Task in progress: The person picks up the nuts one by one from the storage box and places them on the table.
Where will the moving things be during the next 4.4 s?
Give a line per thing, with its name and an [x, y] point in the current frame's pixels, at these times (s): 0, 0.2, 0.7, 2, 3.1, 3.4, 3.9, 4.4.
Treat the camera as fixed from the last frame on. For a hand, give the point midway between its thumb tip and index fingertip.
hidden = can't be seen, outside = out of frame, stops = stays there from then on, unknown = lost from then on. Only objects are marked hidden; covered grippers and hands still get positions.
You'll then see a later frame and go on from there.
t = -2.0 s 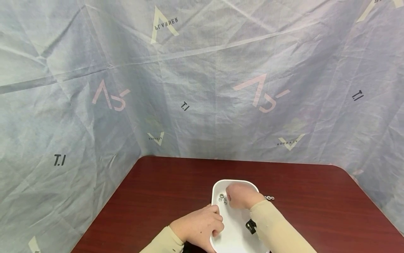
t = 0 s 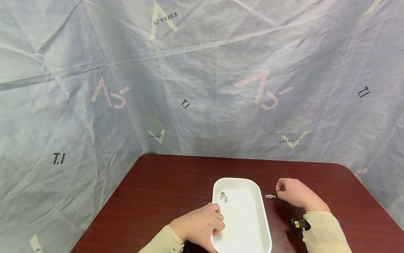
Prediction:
right hand: [281, 194] [282, 195] [280, 196] [274, 192] [241, 198] [232, 199] [229, 203] [230, 204]

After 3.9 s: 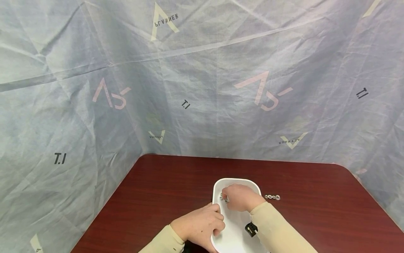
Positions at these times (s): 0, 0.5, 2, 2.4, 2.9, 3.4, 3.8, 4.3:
right hand: [229, 203] [230, 204] [231, 203] [235, 199] [246, 192] [263, 191] [270, 194] [269, 200]

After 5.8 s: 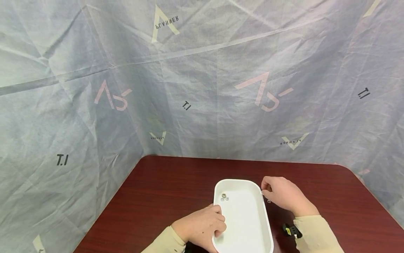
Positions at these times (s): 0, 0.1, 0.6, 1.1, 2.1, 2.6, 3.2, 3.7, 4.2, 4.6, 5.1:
right hand: [265, 192] [262, 192] [247, 194] [234, 197] [234, 200] [232, 201] [232, 203] [232, 198] [239, 192] [247, 186] [263, 188]

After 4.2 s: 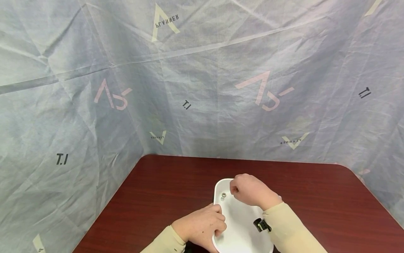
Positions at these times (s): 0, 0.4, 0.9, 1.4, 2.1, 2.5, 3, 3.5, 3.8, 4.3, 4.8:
right hand: [239, 192] [247, 186] [264, 187] [274, 199] [275, 201] [274, 198] [270, 194] [257, 192] [246, 191] [233, 193] [228, 196]

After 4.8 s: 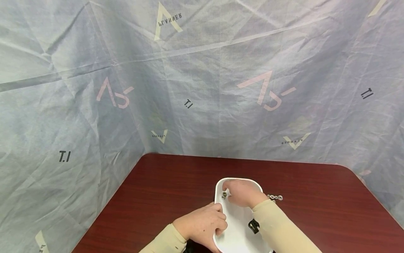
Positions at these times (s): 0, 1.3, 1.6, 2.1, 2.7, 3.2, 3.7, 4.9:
large metal hex nut: [225, 194] [230, 198] [230, 199] [231, 200] [234, 195] [249, 189] [263, 189] [278, 200]
right hand: [229, 195] [233, 200] [234, 200] [235, 202] [238, 197] [251, 191] [265, 193] [281, 202]

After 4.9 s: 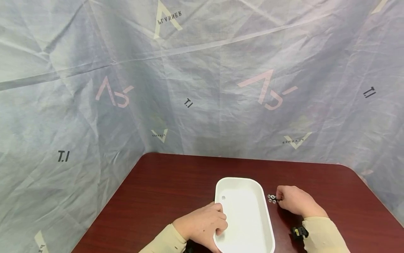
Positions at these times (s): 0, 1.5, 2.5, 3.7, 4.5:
right hand: [282, 202] [269, 195] [235, 196] [228, 204] [231, 207]

